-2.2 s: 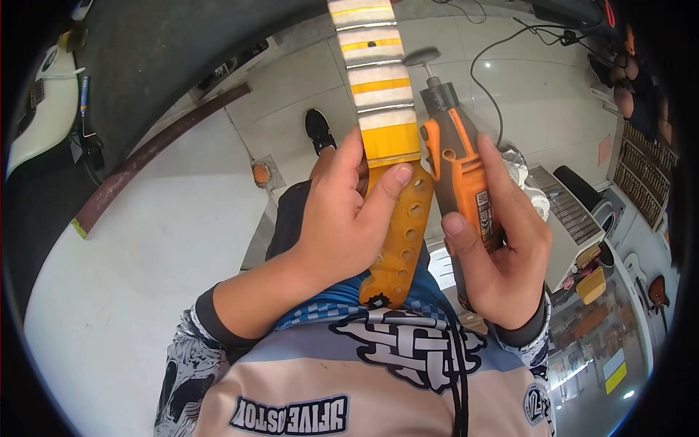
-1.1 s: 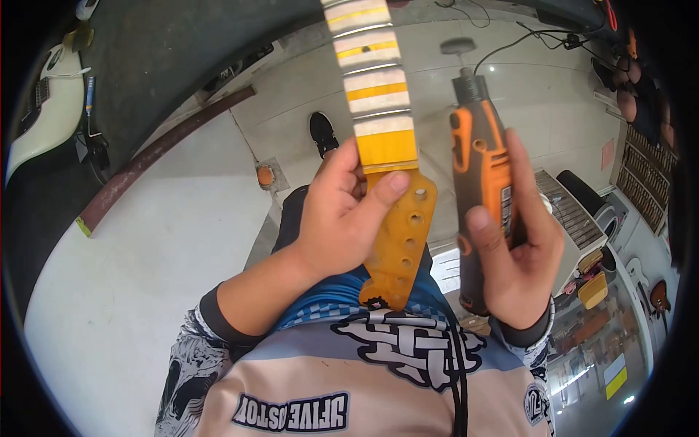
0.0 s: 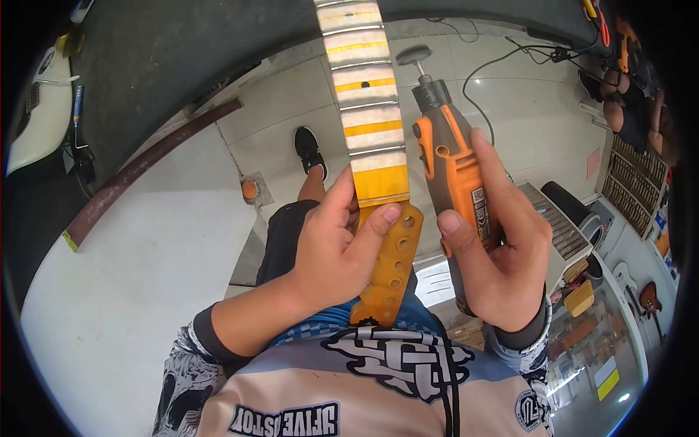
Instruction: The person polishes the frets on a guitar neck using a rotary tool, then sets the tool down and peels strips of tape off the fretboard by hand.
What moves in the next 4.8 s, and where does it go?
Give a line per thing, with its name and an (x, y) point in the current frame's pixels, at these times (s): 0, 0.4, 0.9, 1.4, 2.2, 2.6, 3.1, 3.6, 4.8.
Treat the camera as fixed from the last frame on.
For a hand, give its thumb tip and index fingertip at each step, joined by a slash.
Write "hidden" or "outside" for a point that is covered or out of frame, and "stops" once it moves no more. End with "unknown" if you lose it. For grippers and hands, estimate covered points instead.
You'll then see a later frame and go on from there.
guitar neck with taped fretboard: (374, 131) (375, 131) (375, 129) (371, 129) (369, 115) (374, 111) (375, 110) (375, 111) (371, 87)
orange and grey rotary tool: (454, 175) (450, 176) (446, 175) (464, 172) (466, 153) (456, 134) (445, 132) (443, 133) (455, 93)
right hand: (454, 214)/(478, 135) (448, 213)/(474, 136) (443, 214)/(471, 133) (459, 219)/(488, 139) (463, 192)/(490, 114) (452, 167)/(475, 94) (441, 167)/(467, 92) (441, 167)/(466, 91) (454, 114)/(469, 55)

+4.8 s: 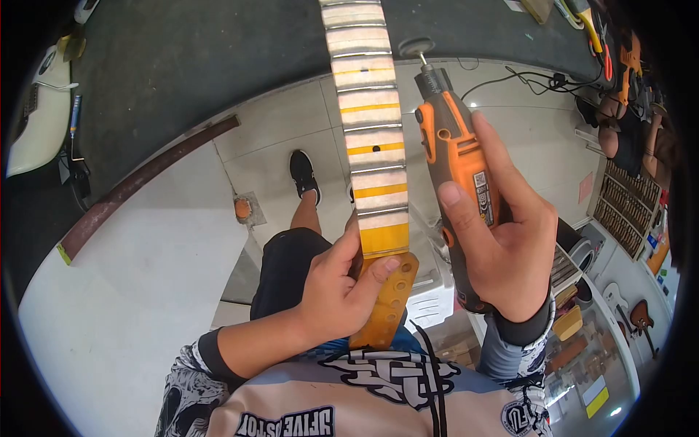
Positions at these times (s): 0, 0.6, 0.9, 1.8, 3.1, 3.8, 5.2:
guitar neck with taped fretboard: (374, 142) (377, 143) (377, 143) (352, 137) (378, 125) (379, 127) (377, 116)
orange and grey rotary tool: (459, 164) (451, 165) (450, 164) (491, 171) (450, 139) (448, 139) (450, 114)
left hand: (393, 262)/(384, 210) (395, 259)/(384, 213) (394, 259)/(384, 212) (376, 281)/(378, 226) (395, 254)/(391, 222) stops
right hand: (455, 187)/(478, 121) (449, 194)/(470, 126) (450, 190)/(471, 119) (489, 190)/(510, 127) (439, 149)/(456, 88) (440, 148)/(457, 87) (438, 116)/(454, 58)

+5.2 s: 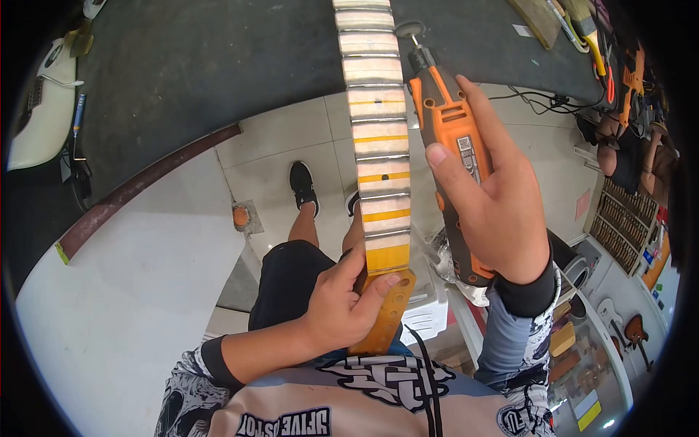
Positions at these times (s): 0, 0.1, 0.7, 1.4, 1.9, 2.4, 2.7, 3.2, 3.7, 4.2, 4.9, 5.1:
guitar neck with taped fretboard: (380, 142) (380, 142) (358, 138) (375, 126) (378, 121) (380, 122) (382, 123) (382, 124) (364, 116) (371, 110) stops
orange and grey rotary tool: (452, 147) (451, 147) (521, 160) (477, 143) (456, 119) (450, 117) (449, 118) (456, 115) (471, 114) (452, 99) (439, 97) (440, 98)
left hand: (394, 278)/(388, 242) (394, 278)/(388, 242) (380, 293)/(384, 247) (398, 278)/(394, 224) (397, 265)/(388, 233) (398, 263)/(390, 236) (398, 263)/(390, 235) (399, 263)/(391, 232) (385, 278)/(389, 242) (386, 256)/(382, 224) stops
right hand: (441, 150)/(460, 90) (441, 150)/(460, 91) (542, 158)/(515, 111) (469, 113)/(475, 63) (434, 94)/(444, 51) (427, 93)/(438, 52) (426, 95)/(437, 54) (438, 93)/(444, 46) (459, 89)/(462, 44) (432, 75)/(441, 35) (418, 73)/(430, 33) (417, 73)/(429, 37)

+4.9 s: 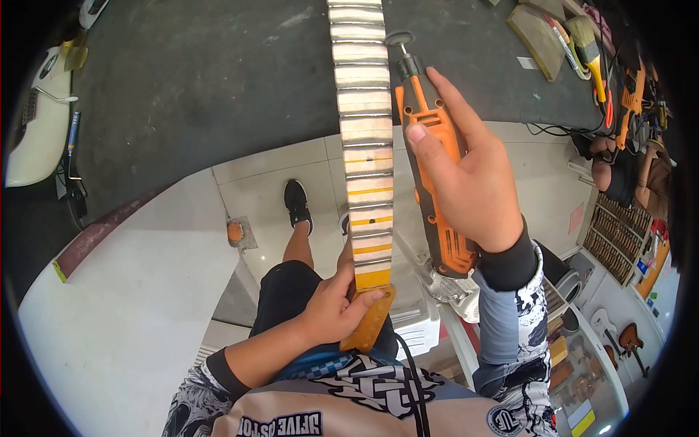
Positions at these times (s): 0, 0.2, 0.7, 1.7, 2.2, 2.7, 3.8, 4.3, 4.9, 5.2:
guitar neck with taped fretboard: (367, 147) (368, 148) (367, 148) (334, 120) (353, 124) (358, 123) (341, 117) (358, 119) (362, 117) (356, 116)
orange and grey rotary tool: (435, 153) (435, 153) (434, 154) (442, 118) (420, 106) (419, 106) (433, 90) (417, 84) stops
left hand: (379, 294)/(371, 264) (379, 294)/(372, 265) (378, 294)/(371, 265) (396, 269)/(395, 263) (401, 267)/(395, 255) (397, 264)/(395, 257) (391, 275)/(384, 264) (394, 268)/(385, 252) (395, 265)/(385, 251) (397, 266)/(391, 254)
right hand: (415, 129)/(430, 79) (413, 129)/(429, 81) (413, 131)/(428, 83) (428, 108)/(438, 59) (408, 106)/(421, 58) (403, 106)/(418, 62) (424, 88)/(434, 43) (408, 86)/(417, 38) (406, 86)/(414, 38) (411, 83)/(418, 39)

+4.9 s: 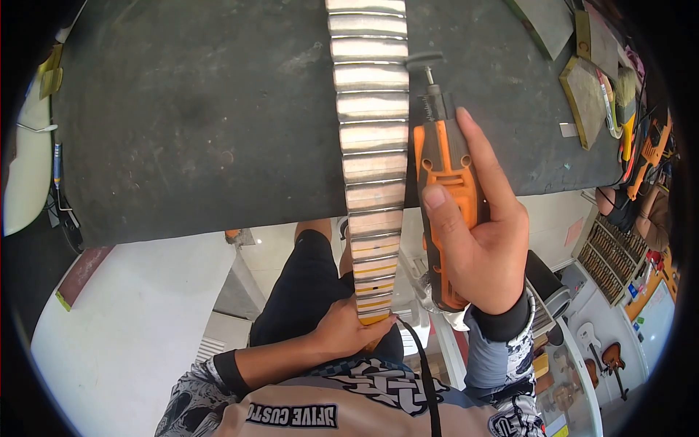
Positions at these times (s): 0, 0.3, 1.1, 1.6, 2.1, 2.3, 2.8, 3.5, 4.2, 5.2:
guitar neck with taped fretboard: (375, 158) (368, 157) (371, 148) (378, 148) (370, 147) (347, 142) (341, 136) (375, 136) (377, 136) (362, 122)
orange and grey rotary tool: (448, 188) (454, 187) (456, 162) (455, 164) (466, 161) (474, 162) (475, 160) (463, 137) (461, 138) (482, 122)
left hand: (393, 322)/(385, 303) (395, 325)/(390, 308) (395, 322)/(387, 304) (396, 320)/(383, 298) (395, 323)/(388, 306) (384, 339)/(377, 323) (381, 340)/(375, 321) (397, 322)/(386, 300) (393, 319)/(388, 308) (396, 323)/(393, 312)
right hand: (437, 190)/(459, 114) (446, 191)/(464, 116) (446, 164)/(464, 89) (442, 162)/(464, 89) (453, 158)/(476, 86) (474, 148)/(488, 87) (468, 151)/(484, 86) (451, 131)/(471, 63) (450, 134)/(468, 63) (470, 117)/(489, 53)

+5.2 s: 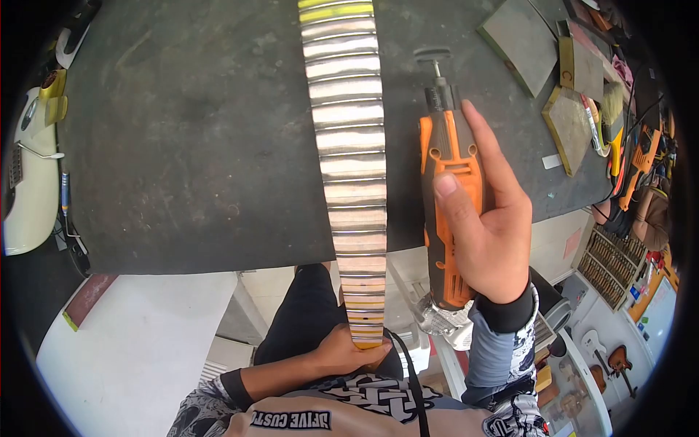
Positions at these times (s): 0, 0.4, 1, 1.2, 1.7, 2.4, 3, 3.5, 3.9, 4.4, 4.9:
guitar neck with taped fretboard: (353, 164) (364, 163) (370, 163) (366, 163) (338, 161) (361, 154) (368, 153) (350, 153) (338, 151) (357, 148) (360, 146)
orange and grey rotary tool: (451, 181) (436, 173) (436, 172) (436, 172) (451, 173) (445, 151) (439, 149) (455, 152) (457, 151) (452, 129) (440, 127)
left hand: (388, 349)/(385, 340) (386, 344)/(381, 335) (390, 343)/(377, 325) (390, 344)/(381, 332) (374, 364)/(367, 347) (385, 344)/(383, 337) (391, 342)/(376, 324) (387, 352)/(386, 348) (376, 361)/(367, 345) (391, 343)/(386, 337) (391, 337)/(382, 331)
right hand: (439, 180)/(461, 111) (426, 173)/(443, 103) unknown

